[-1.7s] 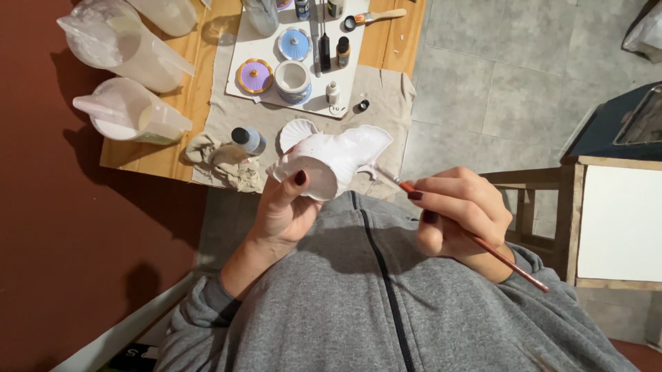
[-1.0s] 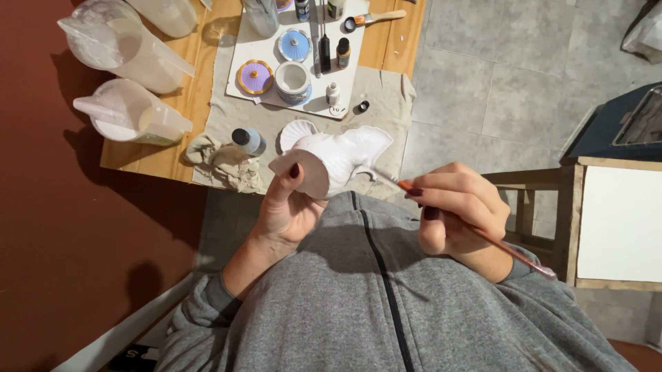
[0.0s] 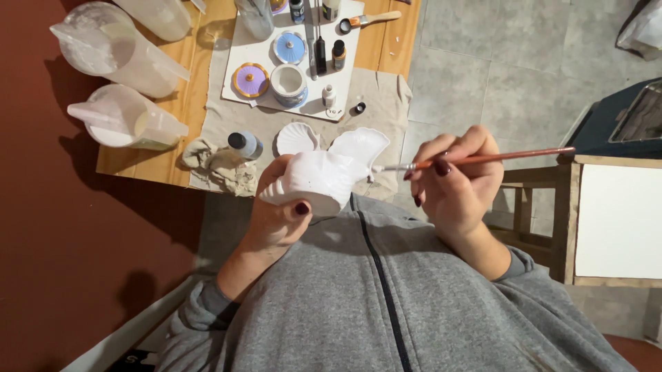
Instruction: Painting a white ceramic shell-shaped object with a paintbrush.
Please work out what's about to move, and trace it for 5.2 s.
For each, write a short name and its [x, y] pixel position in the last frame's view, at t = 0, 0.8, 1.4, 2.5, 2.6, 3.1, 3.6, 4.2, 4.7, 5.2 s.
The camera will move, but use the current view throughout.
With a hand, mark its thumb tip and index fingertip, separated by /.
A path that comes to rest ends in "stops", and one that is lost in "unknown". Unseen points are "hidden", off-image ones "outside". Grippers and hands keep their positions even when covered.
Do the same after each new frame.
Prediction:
white ceramic conch shell: [313, 180] [305, 158] [306, 164] [304, 160] [301, 157] [290, 151] [295, 145] [296, 142] [293, 138] [302, 148]
thin red-orange paintbrush: [472, 159] [424, 214] [435, 227] [465, 199] [497, 147] [381, 102] [379, 103] [374, 94] [425, 185] [410, 225]
left hand: [299, 208]/[301, 159] [280, 163]/[302, 138] [288, 175]/[297, 148] [285, 170]/[300, 137] [285, 159]/[294, 136] [278, 153]/[287, 142] [283, 146]/[291, 136] [283, 142]/[292, 131] [259, 138]/[285, 127] [271, 151]/[293, 135]
right hand: [446, 154]/[453, 150] [398, 192]/[393, 179] [399, 204]/[386, 189] [442, 183]/[430, 176] [479, 131]/[473, 124] [373, 104]/[368, 99] [372, 108]/[368, 101] [370, 100]/[365, 92] [424, 175]/[412, 165] [391, 208]/[380, 194]

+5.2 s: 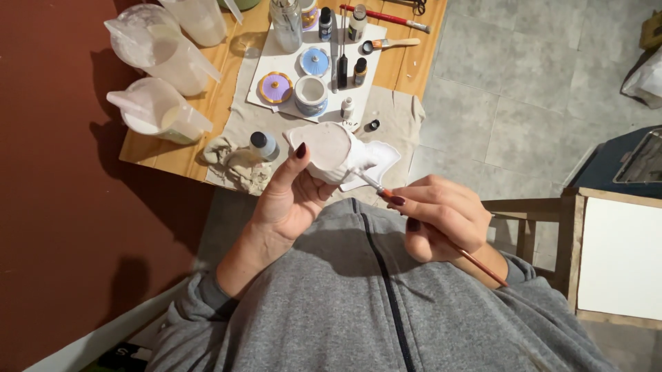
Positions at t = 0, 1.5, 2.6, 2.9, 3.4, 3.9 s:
thin red-orange paintbrush: [431, 227] [421, 230] [430, 232] [433, 239] [445, 234] [440, 234]
right hand: [414, 211]/[405, 196] [409, 214]/[399, 201] [413, 217]/[403, 202] [417, 222]/[408, 206] [426, 242]/[413, 206] [426, 223]/[416, 203]

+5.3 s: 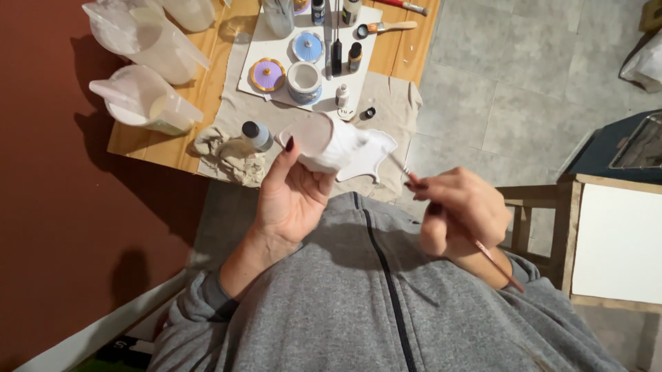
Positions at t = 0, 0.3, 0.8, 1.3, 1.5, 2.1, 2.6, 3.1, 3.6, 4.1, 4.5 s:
thin red-orange paintbrush: [455, 220] [421, 193] [422, 204] [434, 193] [428, 207] [425, 212] [426, 210] [424, 212] [424, 210] [413, 217] [476, 199]
left hand: [289, 144]/[308, 129] [290, 141]/[304, 130] [294, 142]/[311, 130] [295, 145]/[310, 133] [295, 145]/[309, 132] [296, 146]/[314, 134] [297, 147]/[317, 132] [299, 151]/[317, 139] [301, 152]/[317, 142] [300, 152]/[314, 144] [291, 148]/[304, 135]
right hand: [433, 203]/[428, 187] [416, 182]/[403, 170] [413, 195]/[400, 176] [427, 184]/[405, 177] [422, 190]/[403, 181] [418, 199]/[401, 188] [416, 202]/[400, 188] [414, 209]/[399, 192] [417, 208]/[400, 196] [405, 208]/[392, 194] [468, 179]/[445, 169]

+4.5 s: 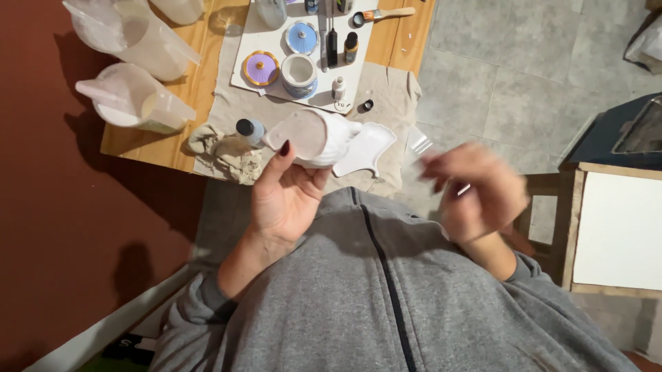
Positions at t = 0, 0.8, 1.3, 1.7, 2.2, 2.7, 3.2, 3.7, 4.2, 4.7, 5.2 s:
white ceramic conch shell: [312, 138] [277, 117] [279, 112] [281, 112] [286, 113] [288, 116] [294, 110] [302, 127] stops
thin red-orange paintbrush: [476, 196] [379, 93] [375, 95] [383, 89] [383, 88] [389, 93] [462, 121] [406, 209] [387, 194] [383, 200] [385, 204]
left hand: [285, 147]/[298, 132] [252, 122]/[264, 111] [257, 118]/[266, 108] [260, 117]/[269, 108] [264, 118]/[275, 109] [266, 119]/[277, 109] [248, 113]/[279, 107] [250, 121]/[291, 121] [258, 132]/[285, 121] [267, 135]/[287, 124] [265, 136]/[288, 122]
right hand: [468, 175]/[445, 165] [372, 95]/[367, 88] [367, 99]/[364, 91] [372, 92]/[372, 87] [373, 91]/[372, 86] [380, 94]/[376, 90] [447, 104]/[443, 96] [389, 197]/[383, 190] [377, 178]/[373, 170] [368, 181]/[370, 180] [366, 190]/[371, 181]

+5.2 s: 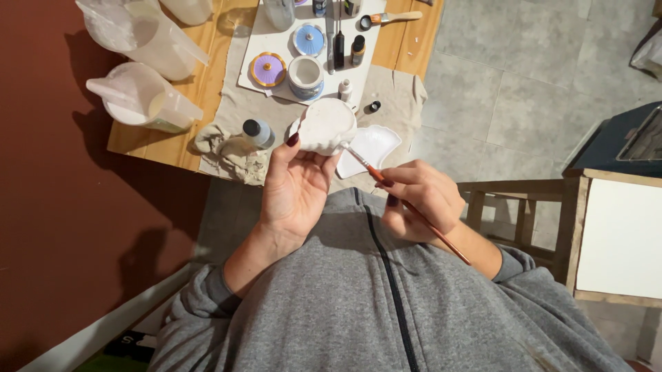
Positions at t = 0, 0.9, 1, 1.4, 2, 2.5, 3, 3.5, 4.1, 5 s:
thin red-orange paintbrush: [407, 205] [409, 201] [412, 199] [419, 193] [403, 204] [409, 209] [408, 205] [407, 209] [405, 208] [399, 213]
right hand: [388, 191]/[395, 183] [400, 183]/[402, 179] [397, 186]/[400, 181] [404, 188]/[407, 181] [388, 192]/[397, 184] [385, 195]/[392, 186] [389, 189]/[395, 183] [387, 191]/[391, 185] [388, 191]/[391, 185] [383, 195]/[386, 187]

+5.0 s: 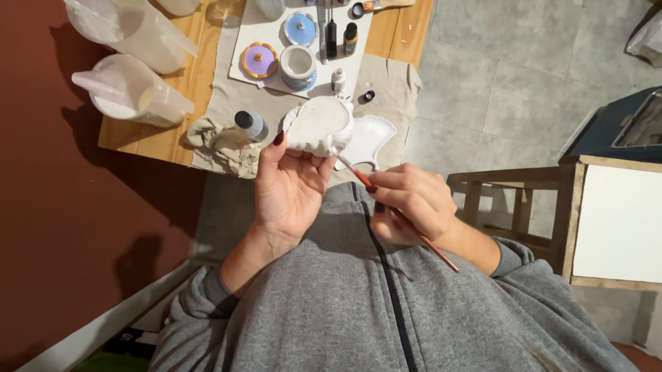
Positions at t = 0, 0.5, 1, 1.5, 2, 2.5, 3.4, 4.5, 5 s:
thin red-orange paintbrush: [396, 211] [401, 209] [417, 153] [413, 164] [444, 175] [414, 191] [417, 204] [418, 208] [419, 202]
left hand: [278, 138]/[302, 122] [280, 134]/[308, 121] [278, 126]/[317, 121] [275, 127]/[317, 123] [271, 126]/[313, 120] [273, 128]/[309, 121] [273, 126]/[311, 117] [276, 129]/[311, 119] [274, 126]/[316, 121]
right hand: [380, 192]/[383, 185] [383, 196]/[381, 184] [416, 152]/[404, 150] [412, 166]/[396, 156] [437, 164]/[426, 156] [409, 184]/[400, 169] [397, 195]/[390, 178] [397, 196]/[389, 180] [414, 198]/[405, 178]

